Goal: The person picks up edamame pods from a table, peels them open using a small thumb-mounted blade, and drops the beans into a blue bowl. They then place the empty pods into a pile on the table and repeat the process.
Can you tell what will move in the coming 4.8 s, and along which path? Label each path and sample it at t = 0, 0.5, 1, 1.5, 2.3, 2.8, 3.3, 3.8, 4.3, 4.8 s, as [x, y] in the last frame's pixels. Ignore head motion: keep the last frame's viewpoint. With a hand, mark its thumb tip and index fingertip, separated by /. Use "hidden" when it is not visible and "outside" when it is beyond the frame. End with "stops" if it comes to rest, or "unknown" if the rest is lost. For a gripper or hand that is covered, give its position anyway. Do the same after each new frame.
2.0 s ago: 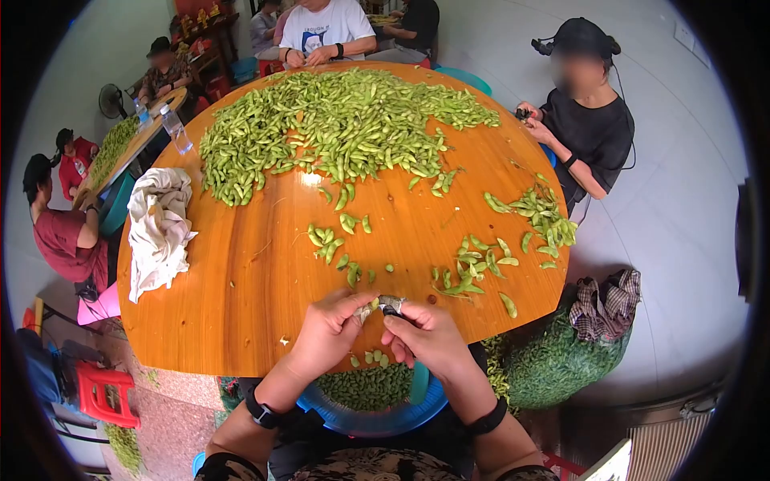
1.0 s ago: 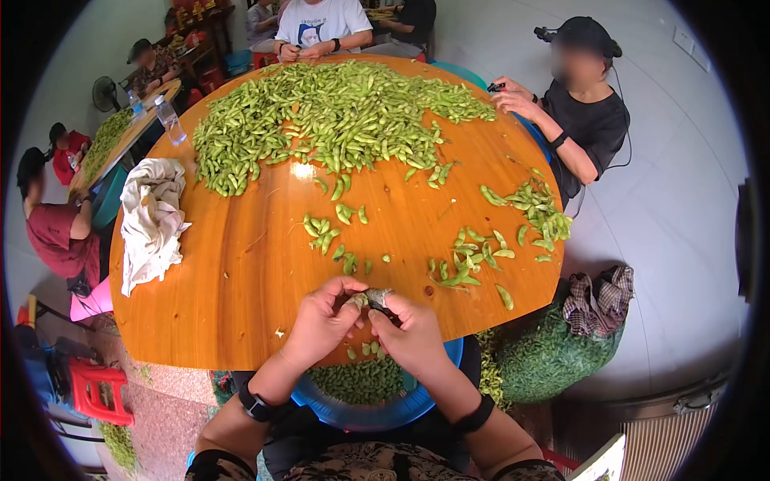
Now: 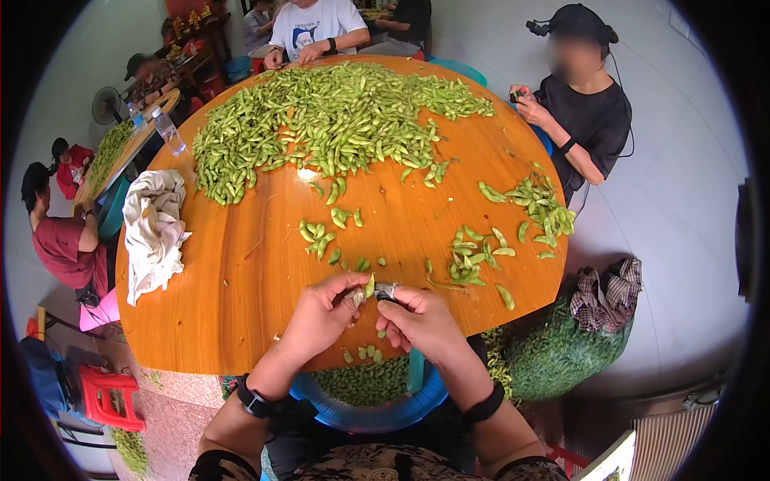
small knife with teal handle: [410, 338] [405, 335] [402, 333] [461, 285] [414, 290] [443, 319] [435, 312] [426, 310] [417, 308] [402, 316]
green edamame pod: [369, 286] [370, 291] [368, 293] [420, 297] hidden hidden hidden hidden hidden hidden
left hand: [360, 306]/[367, 284] [363, 307]/[367, 287] [360, 301]/[369, 290] [336, 308]/[347, 290] [360, 271]/[360, 256] [323, 274]/[329, 264] [380, 368]/[391, 349] [328, 254]/[324, 243] [361, 272]/[378, 252] [360, 286]/[379, 250]
right hand: [384, 304]/[378, 310] [378, 308]/[372, 308] [376, 308]/[369, 306] [447, 276]/[449, 269] [403, 294]/[411, 290] [435, 314]/[438, 307] [425, 310]/[427, 301] [443, 271]/[445, 266] [384, 273]/[379, 277] [381, 276]/[377, 286]

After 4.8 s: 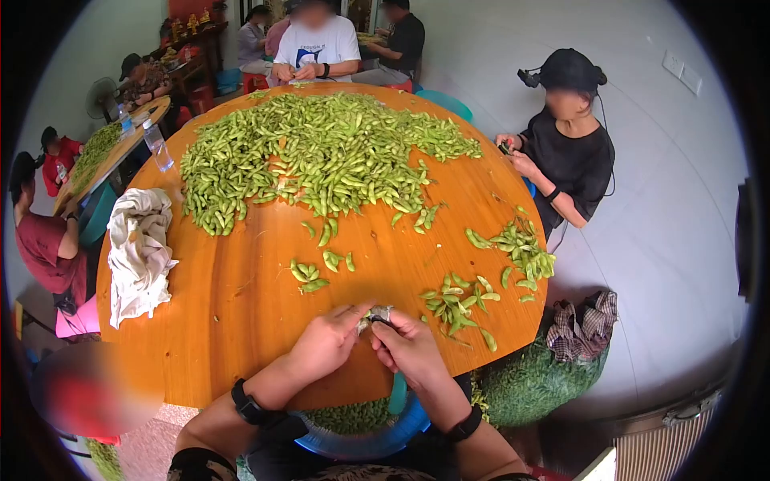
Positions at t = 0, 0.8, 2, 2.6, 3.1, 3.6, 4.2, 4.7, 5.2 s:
small knife with teal handle: [396, 361] [394, 362] [395, 368] [397, 370] [458, 346] [413, 356] [395, 368] [397, 367] [395, 360]
green edamame pod: hidden hidden hidden hidden hidden [350, 289] [368, 317] [364, 315] [355, 306]
left hand: [354, 331]/[375, 299] [349, 327]/[367, 295] [359, 322]/[370, 322] [352, 335]/[369, 321] [323, 287]/[336, 275] [342, 297]/[350, 290] [358, 327]/[369, 317] [358, 320]/[371, 312] [351, 310]/[356, 301]
right hand: [376, 323]/[372, 332] [367, 332]/[363, 332] [371, 328]/[366, 326] [381, 327]/[376, 321] [447, 325]/[444, 330] [389, 324]/[381, 325] [374, 328]/[368, 334] [377, 326]/[370, 329] [371, 331]/[367, 332]

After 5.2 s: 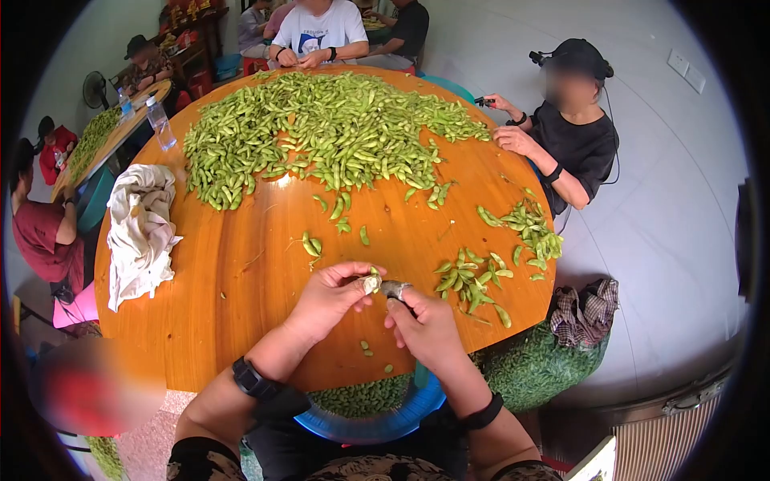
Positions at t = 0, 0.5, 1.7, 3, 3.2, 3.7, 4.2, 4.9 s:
small knife with teal handle: [416, 333] [413, 336] [426, 340] [424, 340] [417, 337] [415, 336] [415, 339] [420, 314]
green edamame pod: [374, 278] [378, 287] [390, 292] hidden hidden hidden hidden hidden
green edamame pod: hidden hidden hidden [386, 290] [382, 289] [374, 286] [374, 283] [366, 275]
left hand: [371, 282]/[375, 272] [369, 299]/[384, 270] [374, 304]/[387, 296] [374, 307]/[390, 282] [370, 311]/[382, 284] [366, 307]/[379, 274] [371, 302]/[387, 274] [364, 284]/[374, 273]
right hand: [392, 304]/[386, 304] [387, 301]/[379, 303] [408, 295]/[400, 292] [396, 304]/[392, 314] [392, 299]/[389, 310] [388, 295]/[380, 293] [387, 298]/[381, 305] [392, 298]/[387, 290]

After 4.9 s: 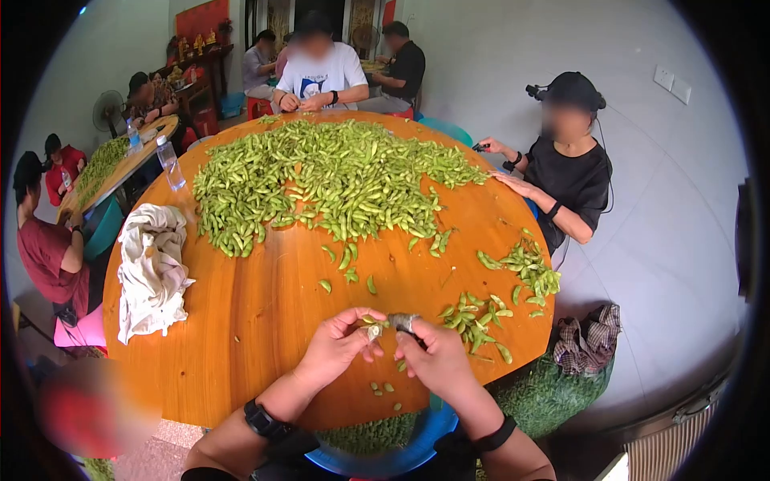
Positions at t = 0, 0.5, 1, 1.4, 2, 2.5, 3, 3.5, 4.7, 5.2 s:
small knife with teal handle: [426, 356] [417, 361] [413, 365] [422, 363] [403, 350] [399, 364] [405, 364] [467, 338] [427, 397] [427, 379]
green edamame pod: [375, 322] [370, 321] [372, 325] [380, 324] [367, 313] [362, 322] [368, 320] [433, 298] hidden hidden
green edamame pod: hidden hidden hidden hidden hidden hidden hidden [348, 338] [377, 354] [377, 357]
left hand: [373, 331]/[382, 320] [368, 336]/[373, 300] [369, 339]/[379, 309] [373, 326]/[386, 307] [364, 318]/[371, 320] [360, 321]/[369, 320] [366, 328]/[375, 321] [340, 317]/[357, 314] [371, 367]/[376, 349] [369, 369]/[375, 347]
right hand: [400, 342]/[394, 335] [384, 334]/[381, 344] [383, 334]/[378, 338] [391, 327]/[388, 336] [374, 322]/[367, 321] [374, 327]/[369, 332] [381, 328]/[374, 328] [452, 300]/[444, 297] [394, 372]/[386, 376] [404, 371]/[400, 368]

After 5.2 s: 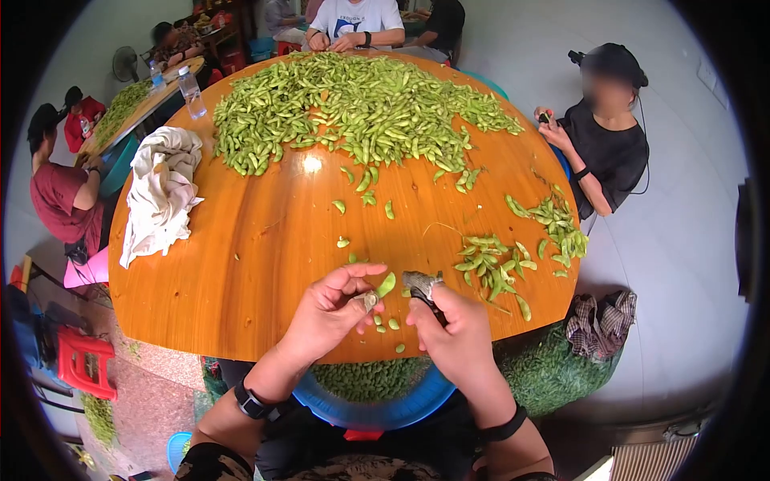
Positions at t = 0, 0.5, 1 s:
small knife with teal handle: [438, 317] [421, 325] [428, 341]
right hand: [413, 304]/[409, 300] [393, 315]/[384, 304] [396, 312]/[391, 317]

